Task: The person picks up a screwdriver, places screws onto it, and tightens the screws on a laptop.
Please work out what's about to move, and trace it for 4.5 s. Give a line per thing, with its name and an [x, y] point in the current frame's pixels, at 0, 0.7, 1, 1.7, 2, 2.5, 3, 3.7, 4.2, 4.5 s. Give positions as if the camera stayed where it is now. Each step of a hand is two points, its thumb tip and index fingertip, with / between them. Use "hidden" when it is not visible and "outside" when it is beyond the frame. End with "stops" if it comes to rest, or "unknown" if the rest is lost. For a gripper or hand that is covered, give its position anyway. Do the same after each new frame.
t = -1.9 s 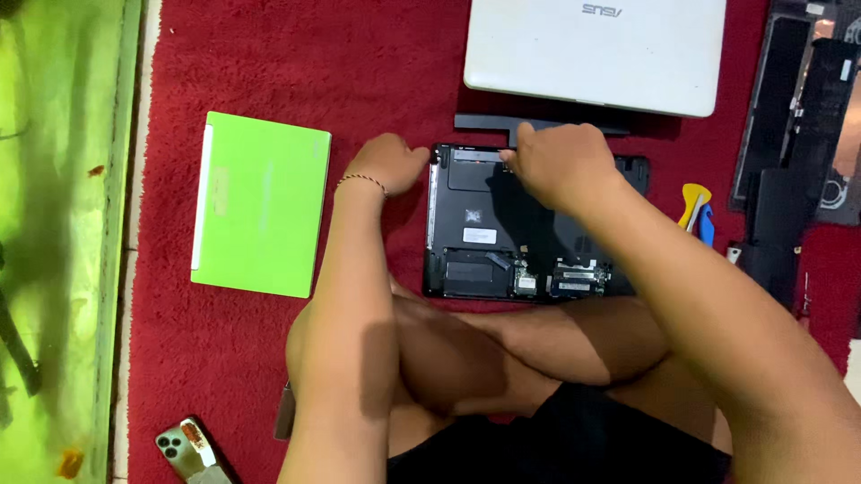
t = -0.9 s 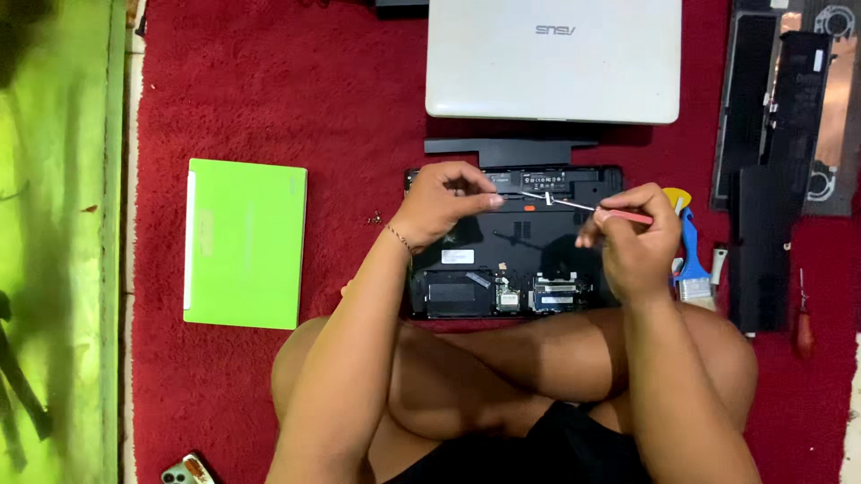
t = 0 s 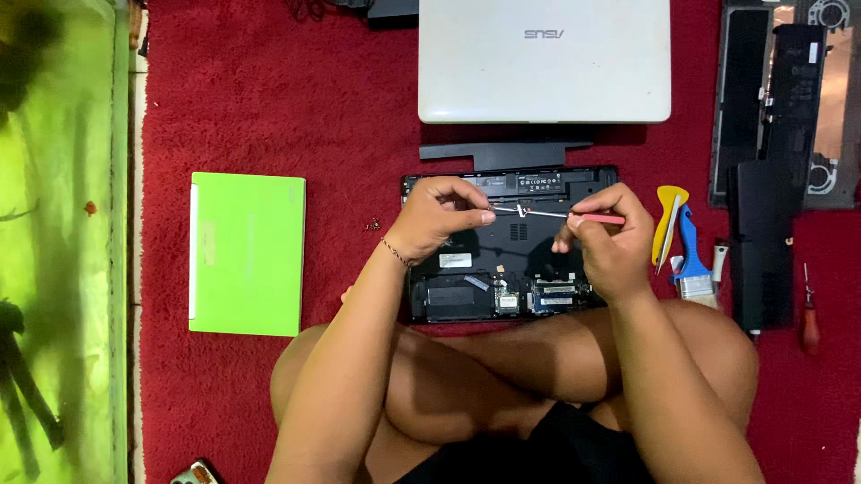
red-handled precision screwdriver: [573, 216] [575, 220] [626, 203] [645, 188] [637, 187] [604, 186] hidden hidden hidden hidden
tiny screw: [494, 208] [495, 214] [542, 196] hidden hidden hidden hidden hidden hidden hidden
left hand: [495, 219]/[487, 201] [496, 229]/[490, 208] [499, 236]/[500, 195] [461, 226]/[465, 193] [465, 226]/[466, 195] [452, 210]/[449, 184] [343, 220]/[336, 202] [345, 221]/[344, 211] [356, 201]/[348, 201] [435, 210]/[436, 206]
right hand: [570, 215]/[578, 210] [569, 221]/[583, 216] [629, 201]/[637, 193] [639, 194]/[646, 187] [627, 193]/[635, 184] [617, 178]/[636, 183] [599, 170]/[636, 181] [611, 182]/[629, 164] stops

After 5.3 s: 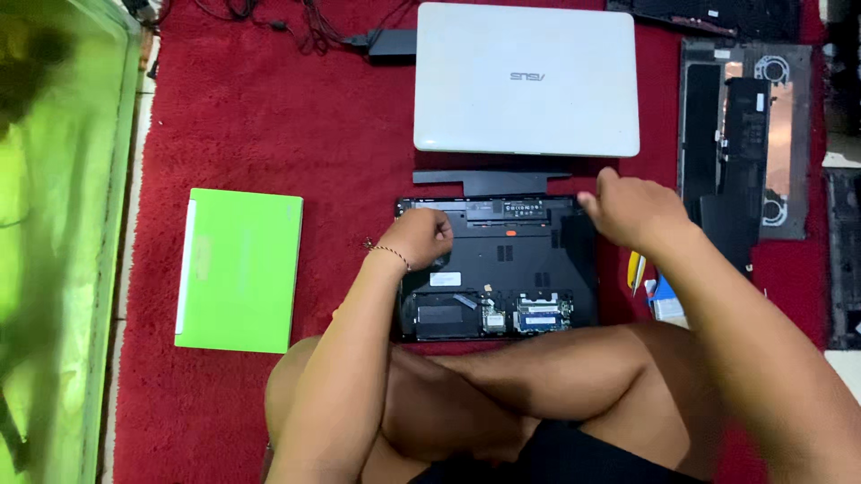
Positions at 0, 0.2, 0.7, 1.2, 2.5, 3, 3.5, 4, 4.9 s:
red-handled precision screwdriver: hidden hidden [581, 209] [577, 201] hidden hidden [560, 224] stops
left hand: [451, 244]/[447, 243] [454, 247]/[447, 247] [451, 243]/[447, 245] [452, 244]/[447, 245] [452, 238]/[449, 240] [466, 230]/[468, 228] [477, 217]/[479, 203] [483, 219]/[484, 206] [486, 227]/[489, 215]
right hand: [589, 197]/[610, 199] [590, 196]/[612, 201] [591, 206]/[605, 199] [590, 194]/[612, 199] [579, 207]/[602, 206] [586, 206]/[602, 205] [564, 226]/[567, 218] [553, 222]/[558, 215] [555, 229]/[563, 221]

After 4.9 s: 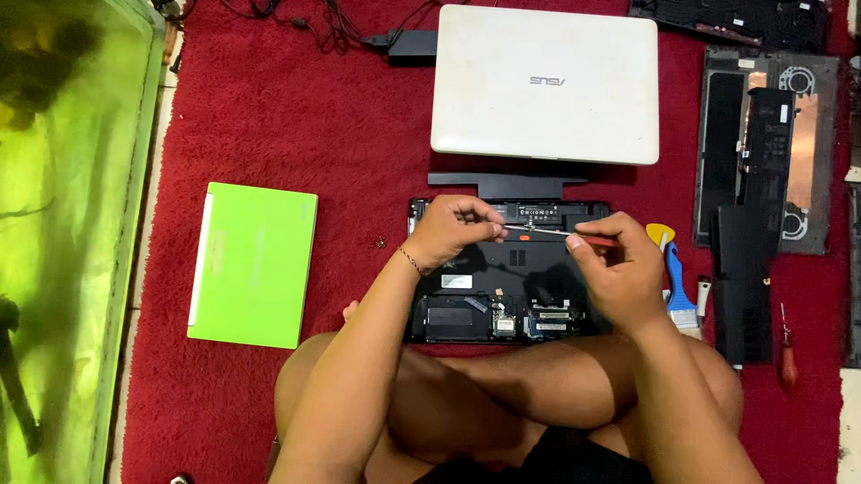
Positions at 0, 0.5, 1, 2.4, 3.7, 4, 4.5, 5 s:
red-handled precision screwdriver: [569, 235] [638, 214] [654, 201] [621, 202] stops
tiny screw: [504, 226] [578, 207] hidden hidden hidden hidden hidden hidden
left hand: [500, 232]/[504, 220] [487, 251]/[493, 219] [475, 251]/[480, 220] [386, 213]/[380, 201] [374, 229]/[365, 222] [371, 221]/[364, 216] [396, 212]/[392, 214] [401, 212]/[398, 212]
right hand: [570, 237]/[578, 229] [637, 218]/[649, 210] [656, 204]/[664, 198] [625, 180]/[651, 190] [639, 189]/[656, 182] [632, 183]/[656, 192] [627, 192]/[651, 175] [630, 182]/[661, 185]

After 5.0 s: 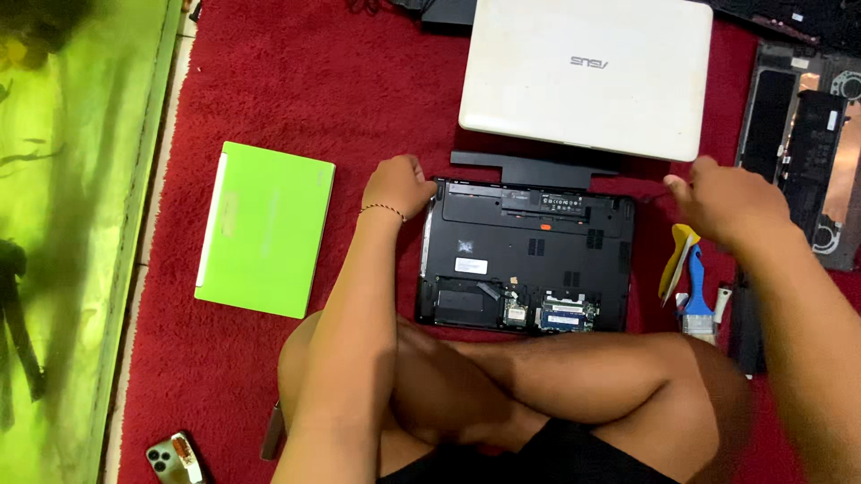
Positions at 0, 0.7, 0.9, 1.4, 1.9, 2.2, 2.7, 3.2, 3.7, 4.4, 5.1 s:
red-handled precision screwdriver: [657, 196] [658, 199] [651, 199] [655, 200] [652, 198] [652, 197] [652, 197] [653, 200] [656, 201] [654, 202] [592, 197]
left hand: [425, 189]/[422, 188] [437, 196]/[441, 194] [441, 196]/[445, 197] [440, 195]/[448, 198] [440, 192]/[448, 192] [442, 191]/[448, 192] [443, 190]/[449, 193] [443, 190]/[449, 193] [443, 189]/[450, 192] [465, 188]/[471, 188] [512, 198]/[514, 183]
right hand: [670, 178]/[701, 184] [672, 190]/[694, 184] [661, 197]/[687, 175] [664, 176]/[692, 190] [665, 188]/[684, 183] [664, 186]/[686, 184] [658, 182]/[689, 193] [666, 184]/[685, 188] [666, 176]/[691, 193] [665, 201]/[676, 199] [596, 196]/[609, 186]

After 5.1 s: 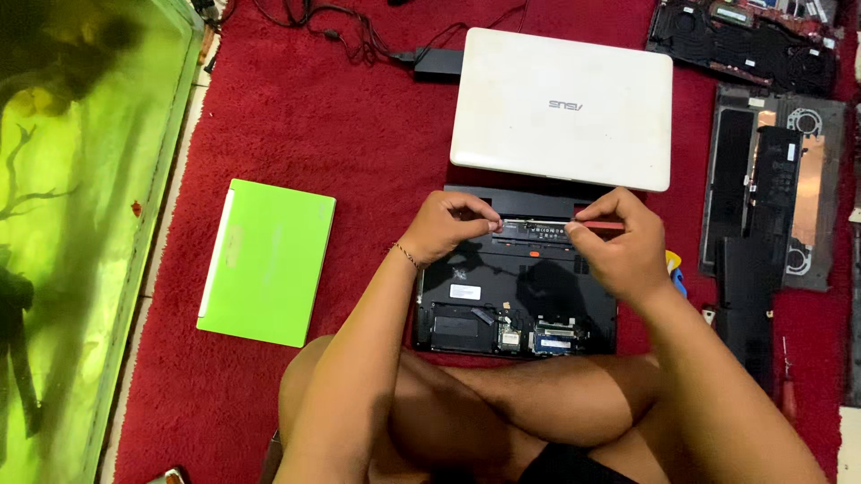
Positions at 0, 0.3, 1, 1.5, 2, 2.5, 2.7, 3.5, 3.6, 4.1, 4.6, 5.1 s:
red-handled precision screwdriver: [570, 225] [567, 224] [566, 229] [637, 221] [665, 239] [649, 238] [646, 239] [628, 239] [632, 237] stops
tiny screw: [502, 222] [501, 221] [504, 229] [573, 220] hidden hidden hidden hidden hidden hidden hidden hidden
left hand: [497, 227]/[499, 213] [499, 227]/[499, 213] [500, 237]/[502, 220] [486, 237]/[492, 206] [461, 256]/[461, 211] [462, 256]/[461, 213] [460, 256]/[461, 214] [397, 221]/[387, 192] [393, 221]/[382, 198] [392, 222]/[378, 201] [381, 228]/[372, 226] [378, 244]/[376, 229]
right hand: [574, 224]/[585, 214] [569, 223]/[579, 215] [568, 231]/[577, 222] [639, 225]/[648, 215] [668, 244]/[675, 242] [653, 244]/[660, 237] [652, 240]/[659, 229] [637, 221]/[664, 227] [647, 224]/[666, 225] [644, 227]/[664, 225] [642, 222]/[672, 238] [645, 219]/[668, 235]

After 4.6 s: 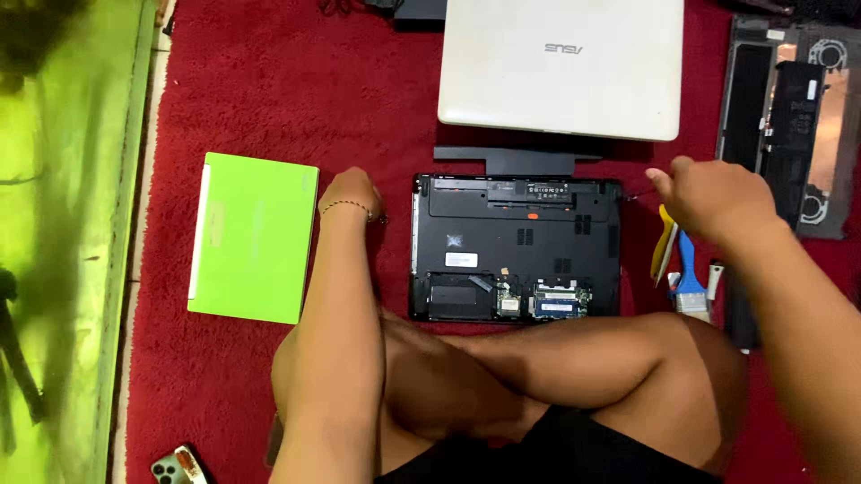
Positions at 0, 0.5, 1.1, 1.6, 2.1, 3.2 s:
red-handled precision screwdriver: [643, 194] [645, 191] [641, 189] [639, 190] [635, 190] [583, 173]
left hand: [372, 196]/[362, 194] [370, 213]/[367, 197] [376, 213]/[374, 195] [397, 205]/[370, 198] [409, 184]/[396, 201] [472, 159]/[480, 163]
right hand: [651, 173]/[683, 190] [654, 171]/[678, 186] [652, 166]/[680, 182] [649, 173]/[675, 176] [645, 175]/[669, 175] [592, 176]/[598, 166]

